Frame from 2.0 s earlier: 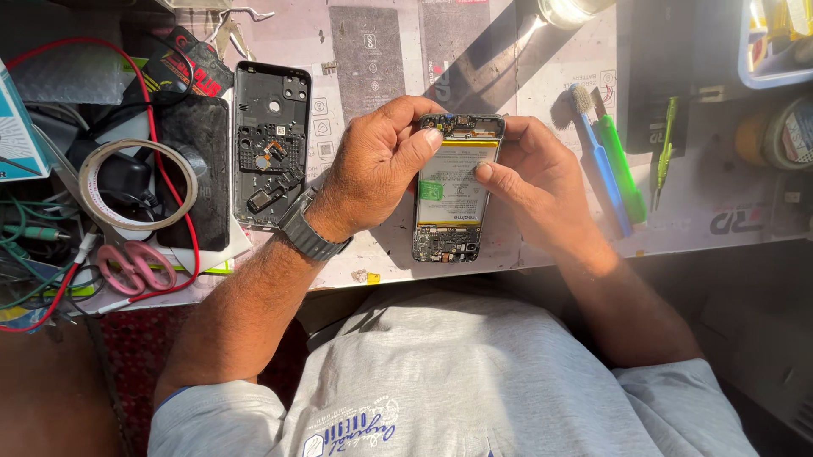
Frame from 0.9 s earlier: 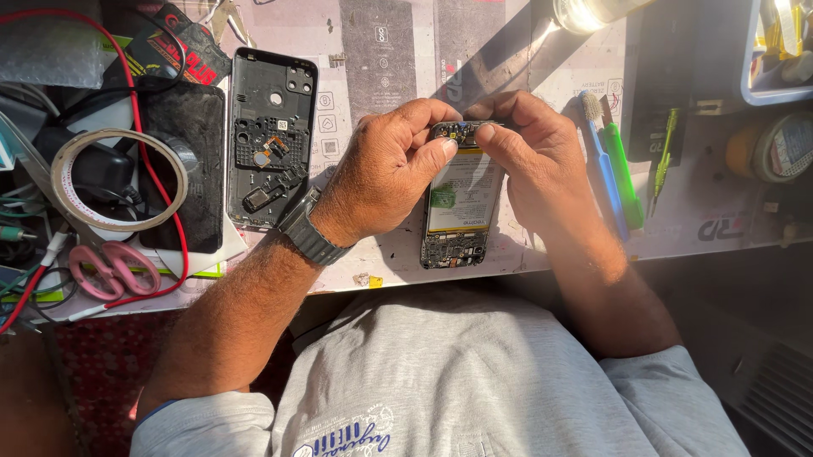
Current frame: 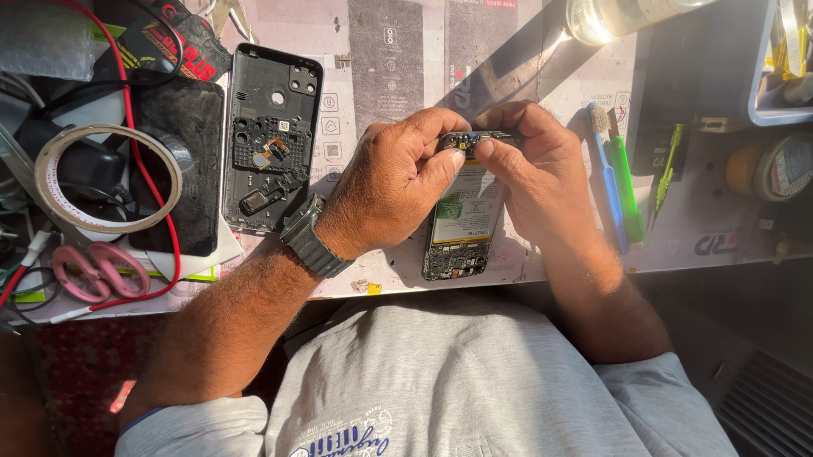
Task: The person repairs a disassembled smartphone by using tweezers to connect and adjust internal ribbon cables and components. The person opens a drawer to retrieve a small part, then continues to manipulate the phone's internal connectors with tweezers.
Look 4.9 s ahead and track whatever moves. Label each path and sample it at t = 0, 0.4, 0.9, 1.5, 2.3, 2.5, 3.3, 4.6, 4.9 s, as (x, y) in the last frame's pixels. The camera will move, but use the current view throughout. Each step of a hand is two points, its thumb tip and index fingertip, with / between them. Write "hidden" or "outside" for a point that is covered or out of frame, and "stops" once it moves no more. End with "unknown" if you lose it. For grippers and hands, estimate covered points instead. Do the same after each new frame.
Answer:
right hand: (482, 146)/(484, 125) (481, 147)/(483, 125) (486, 148)/(485, 124) (486, 148)/(487, 123) (480, 150)/(488, 132) (480, 149)/(486, 133) (487, 153)/(483, 132) (486, 157)/(486, 140) (476, 169)/(478, 119)

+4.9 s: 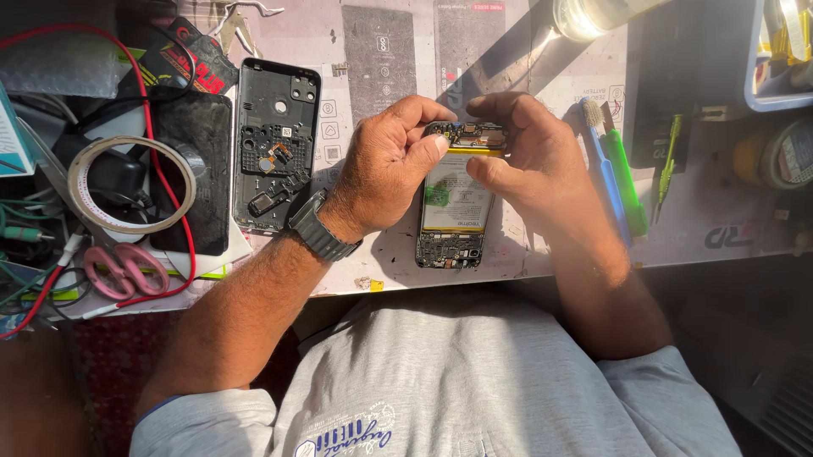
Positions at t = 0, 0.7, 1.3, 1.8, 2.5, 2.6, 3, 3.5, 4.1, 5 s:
left hand: (442, 142)/(452, 124) (441, 133)/(450, 122) (430, 144)/(446, 107) (440, 138)/(460, 120) (432, 153)/(469, 119) (434, 158)/(470, 121) (440, 161)/(471, 126) (439, 156)/(462, 129) (444, 158)/(466, 136) (440, 146)/(453, 122)
right hand: (470, 163)/(471, 114) (464, 165)/(464, 118) (469, 153)/(472, 111) (474, 130)/(475, 114) (479, 130)/(480, 113) (479, 131)/(481, 114) (480, 129)/(483, 115) (478, 135)/(481, 117) (461, 140)/(475, 120) (480, 171)/(504, 123)

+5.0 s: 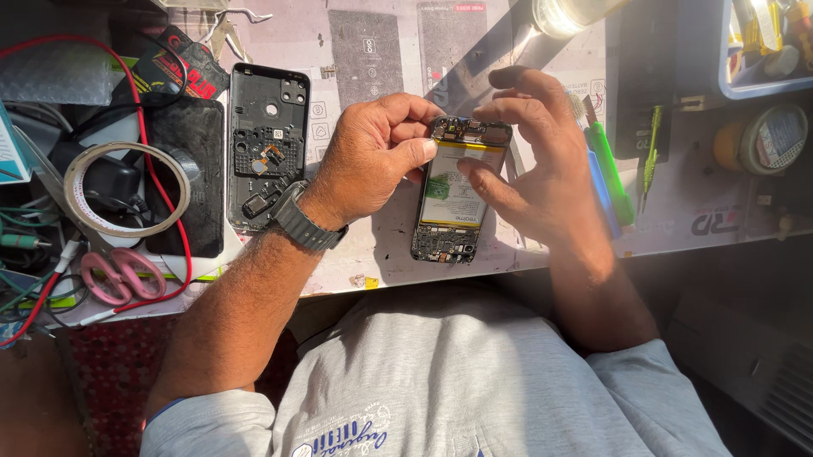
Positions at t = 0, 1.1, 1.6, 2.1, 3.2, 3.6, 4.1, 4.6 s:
long metal tweezers: hidden (584, 202) (576, 210) (564, 197) (561, 200) stops
left hand: (432, 146)/(444, 122) (452, 158)/(454, 147) (455, 159)/(457, 154) stops
right hand: (471, 167)/(491, 119) (560, 200)/(570, 174) (521, 193)/(550, 180) (510, 176)/(543, 166) (514, 174)/(532, 174) (508, 177)/(543, 170) stops

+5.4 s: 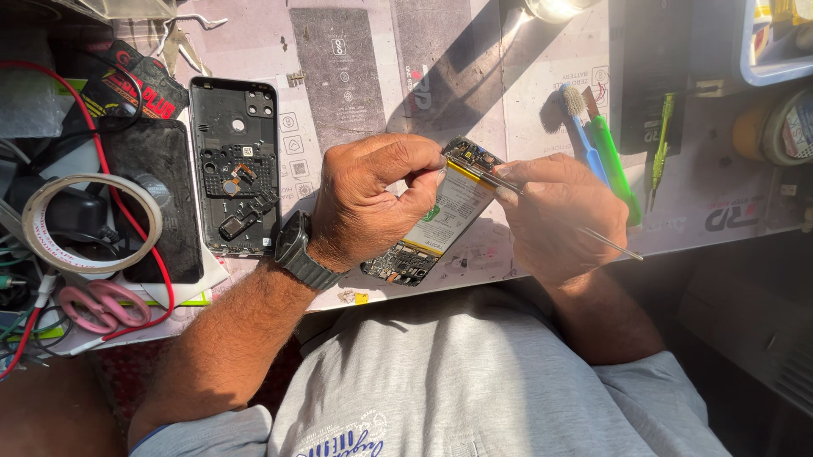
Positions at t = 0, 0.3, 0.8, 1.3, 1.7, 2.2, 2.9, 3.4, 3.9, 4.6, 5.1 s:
opened smartphone with exposed battery: (436, 212) (435, 212) (434, 209) (434, 206) (429, 203) (431, 217) (407, 221) (403, 214) (401, 202) (401, 191) (403, 191)
long metal tweezers: (547, 209) (548, 210) (574, 205) (633, 196) (526, 169) (521, 191) (536, 221) (593, 237) (593, 199) (561, 235) (551, 233)
left hand: (437, 170)/(439, 164) (435, 169)/(439, 166) (433, 167)/(418, 121) (430, 162)/(413, 116) (430, 153)/(420, 114) (454, 248)/(412, 164) (404, 261)/(425, 199) (390, 246)/(446, 191) (411, 245)/(459, 186) (418, 224)/(461, 181) (419, 224)/(463, 176)
right hand: (500, 180)/(520, 167) (493, 191)/(531, 180) (531, 177)/(571, 176) (629, 194)/(596, 172) (474, 185)/(474, 165) (472, 198)/(480, 179) (528, 210)/(531, 201) (612, 222)/(583, 209) (614, 196)/(596, 189) (554, 234)/(566, 216) (542, 245)/(543, 222)

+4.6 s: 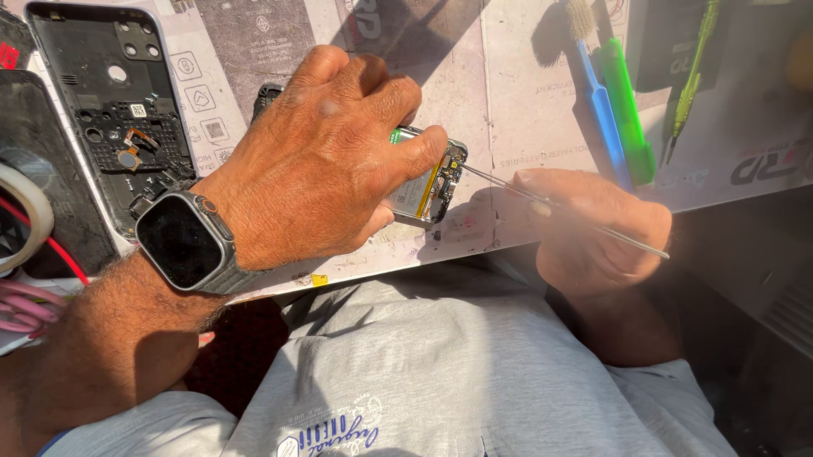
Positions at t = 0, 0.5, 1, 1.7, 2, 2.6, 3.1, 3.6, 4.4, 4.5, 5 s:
long metal tweezers: (564, 211) (551, 209) (551, 203) (550, 198) (553, 199) (551, 197) (552, 198) (534, 206) (509, 232) (509, 234) (521, 228)
right hand: (555, 207)/(572, 187) (538, 223)/(542, 195) (526, 213)/(549, 184) (524, 202)/(543, 176) (542, 208)/(550, 177) (531, 191)/(560, 172) (531, 195)/(553, 171) (553, 207)/(519, 186) (486, 222)/(508, 219) (484, 221)/(508, 221) (497, 214)/(528, 213)

